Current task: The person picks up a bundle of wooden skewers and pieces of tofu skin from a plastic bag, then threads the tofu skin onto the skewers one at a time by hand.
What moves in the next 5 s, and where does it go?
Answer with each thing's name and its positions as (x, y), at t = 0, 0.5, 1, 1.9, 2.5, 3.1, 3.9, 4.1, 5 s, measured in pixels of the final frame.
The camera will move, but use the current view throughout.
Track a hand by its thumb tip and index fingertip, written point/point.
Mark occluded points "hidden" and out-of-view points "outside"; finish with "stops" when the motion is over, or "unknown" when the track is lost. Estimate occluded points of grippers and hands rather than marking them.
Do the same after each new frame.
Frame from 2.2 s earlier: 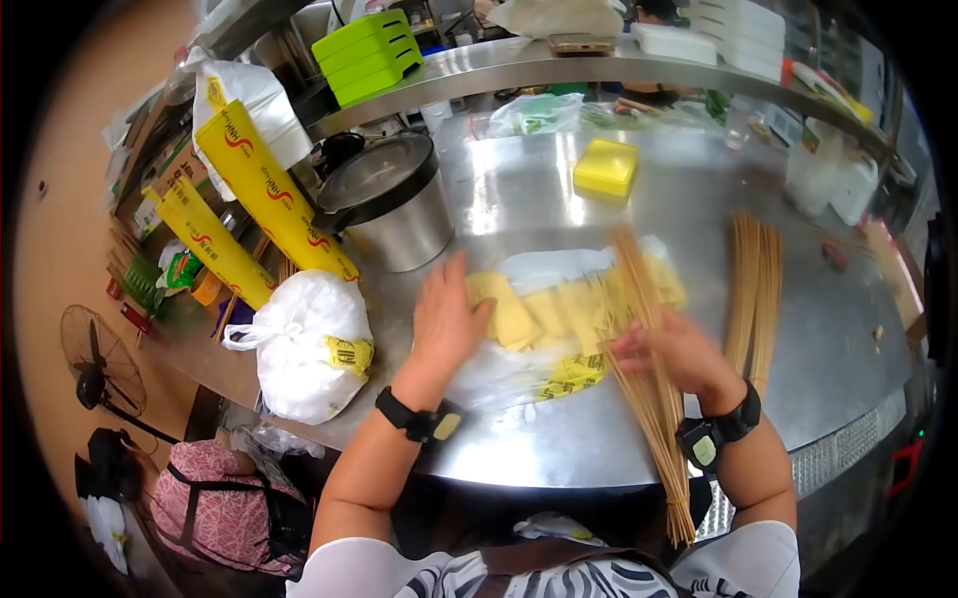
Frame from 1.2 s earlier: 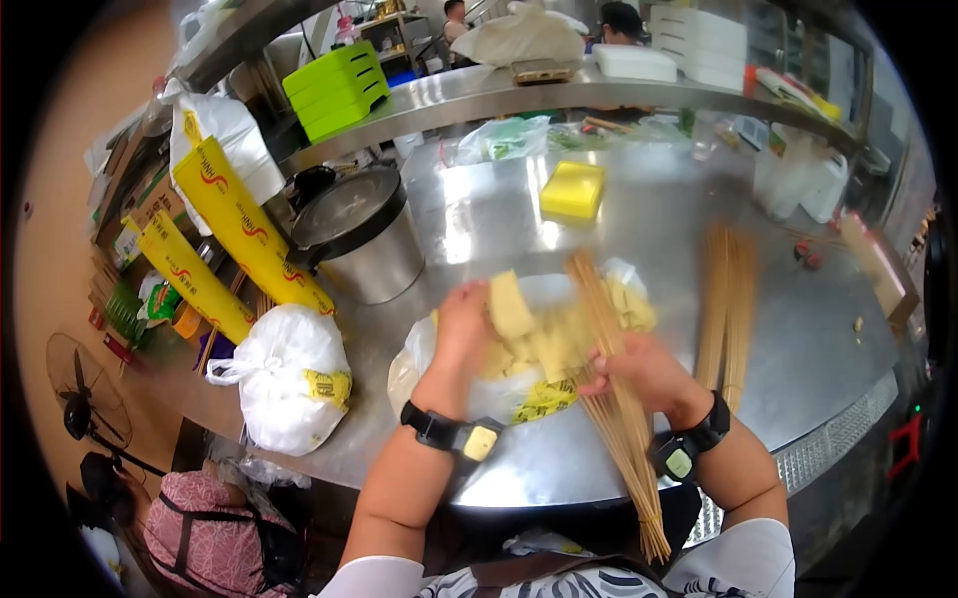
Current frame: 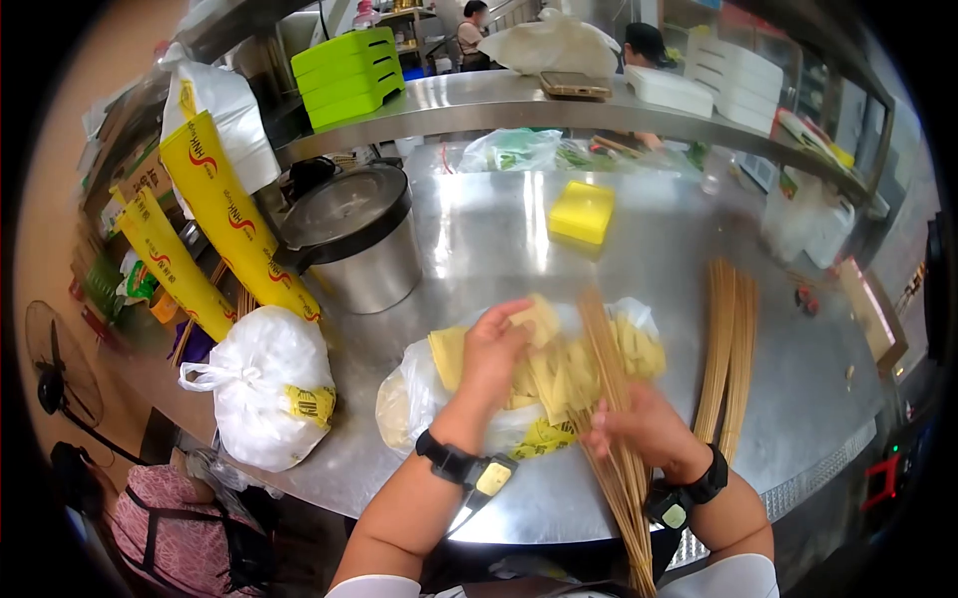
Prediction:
yellow tofu skin piece: (537, 318) (528, 316) (541, 328) (544, 333) (561, 336) (573, 357) (565, 387) (556, 386) hidden
yellow tofu skin piece: hidden hidden hidden hidden (459, 358) (459, 358) (459, 358) (475, 352) (463, 312)
left hand: (530, 325)/(528, 303) (528, 319)/(528, 291) (534, 320)/(535, 298) (526, 316)/(528, 311) (568, 353)/(545, 324) (584, 377)/(579, 346) (546, 369)/(529, 346) (479, 388)/(477, 364) (443, 293)/(447, 296)

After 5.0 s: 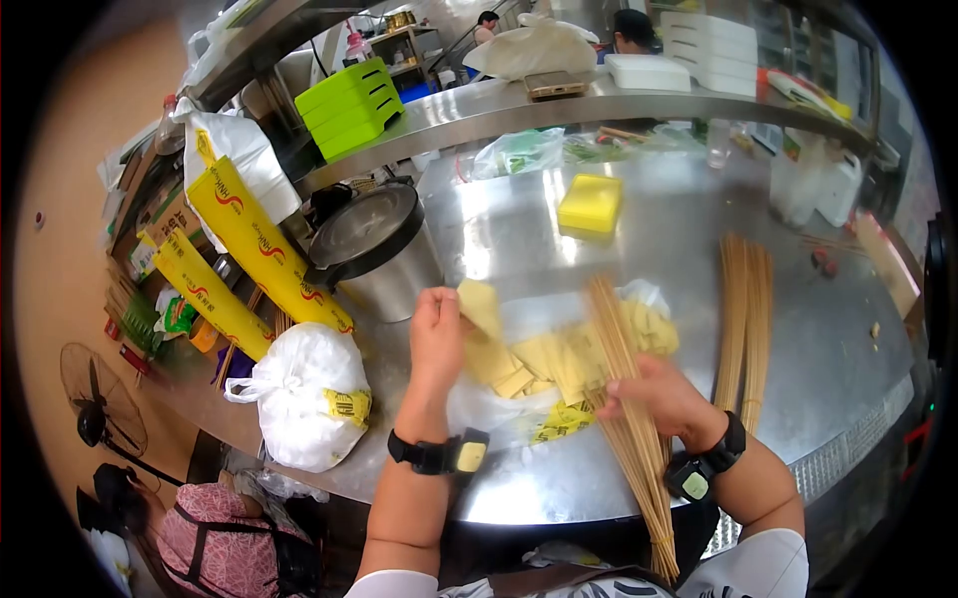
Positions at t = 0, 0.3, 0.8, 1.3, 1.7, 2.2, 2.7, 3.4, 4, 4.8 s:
yellow tofu skin piece: (479, 308) (530, 296) (551, 307) (535, 290) (551, 294) (562, 314) (558, 314) (573, 319) (583, 341) (581, 362)
left hand: (455, 292)/(460, 294) (494, 280)/(515, 276) (536, 292)/(540, 286) (517, 279)/(525, 279) (547, 290)/(546, 282) (551, 309)/(549, 293) (540, 298)/(539, 289) (578, 331)/(552, 299) (588, 338)/(575, 324) (482, 381)/(482, 362)

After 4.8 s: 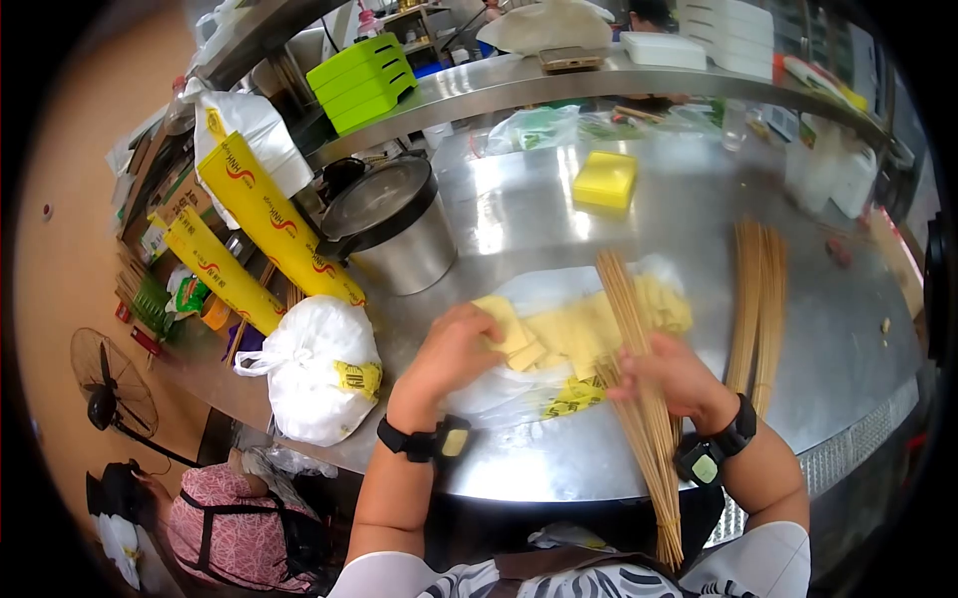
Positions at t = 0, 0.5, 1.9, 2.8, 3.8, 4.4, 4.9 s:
yellow tofu skin piece: (500, 321) (496, 321) (545, 278) (551, 266) (574, 288) (575, 291) (584, 296)
left hand: (494, 353)/(494, 334) (493, 344)/(492, 340) (539, 270)/(529, 254) (545, 265)/(525, 241) (567, 284)/(561, 263) (560, 278)/(554, 267) (565, 283)/(560, 274)

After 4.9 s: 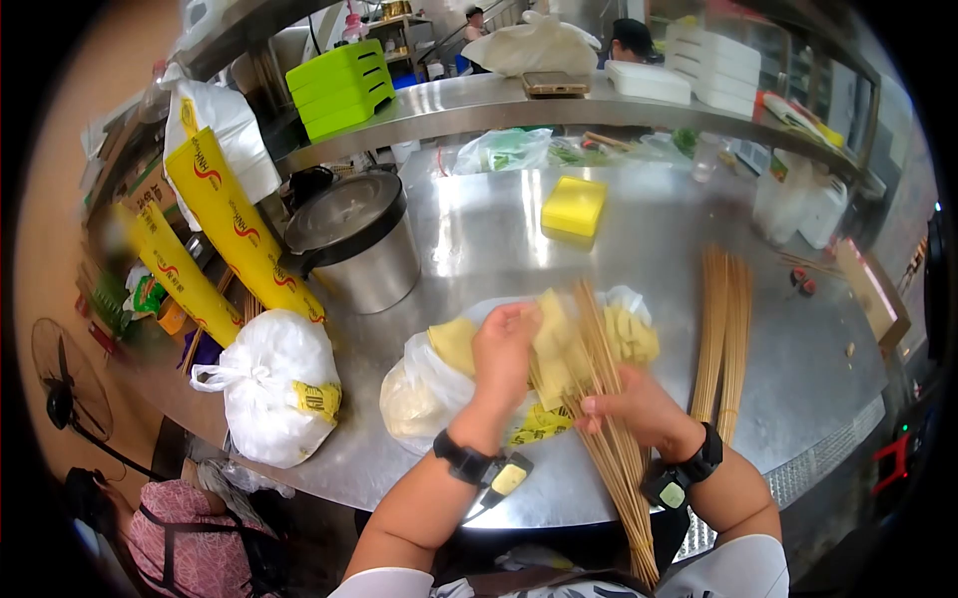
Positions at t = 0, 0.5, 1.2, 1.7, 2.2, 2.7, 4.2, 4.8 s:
yellow tofu skin piece: (552, 324) (563, 343) (555, 367) (557, 365) hidden hidden hidden hidden
yellow tofu skin piece: (454, 342) (454, 342) (454, 342) (472, 344) (509, 313) (509, 302) (542, 321) (535, 315)
left hand: (535, 311)/(530, 302) (567, 344)/(554, 323) (533, 342)/(518, 318) (468, 362)/(468, 342) (478, 290)/(488, 293) (497, 293)/(497, 291) (531, 315)/(529, 294) (518, 298)/(519, 288)
right hand: (585, 398)/(585, 389) (587, 395)/(584, 383) (595, 381)/(586, 378) (592, 389)/(590, 384) (592, 392)/(594, 386) (582, 401)/(583, 393) stops

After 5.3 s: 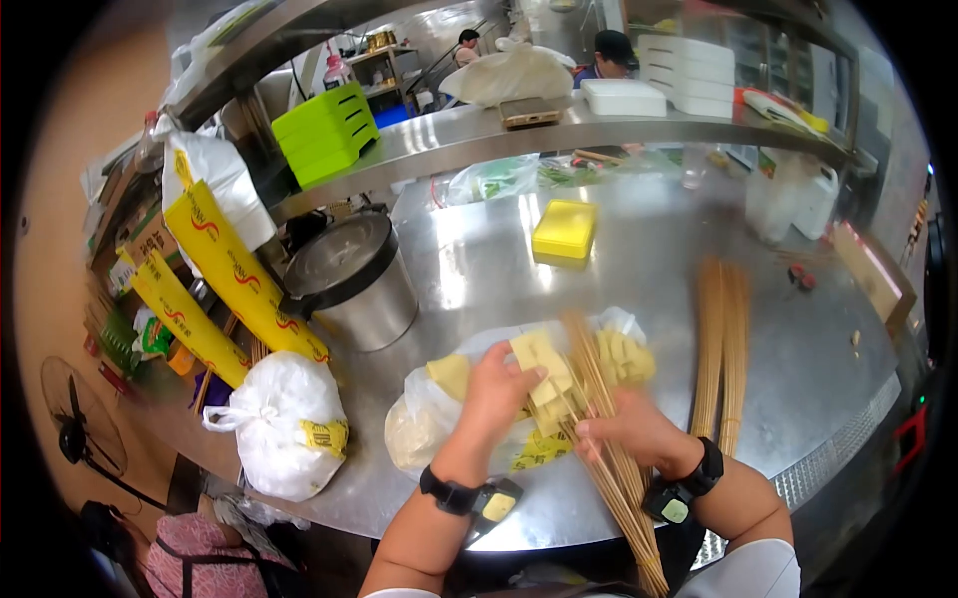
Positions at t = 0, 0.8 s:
yellow tofu skin piece: (540, 363) (554, 381)
right hand: (578, 421)/(586, 416) (596, 397)/(589, 409)

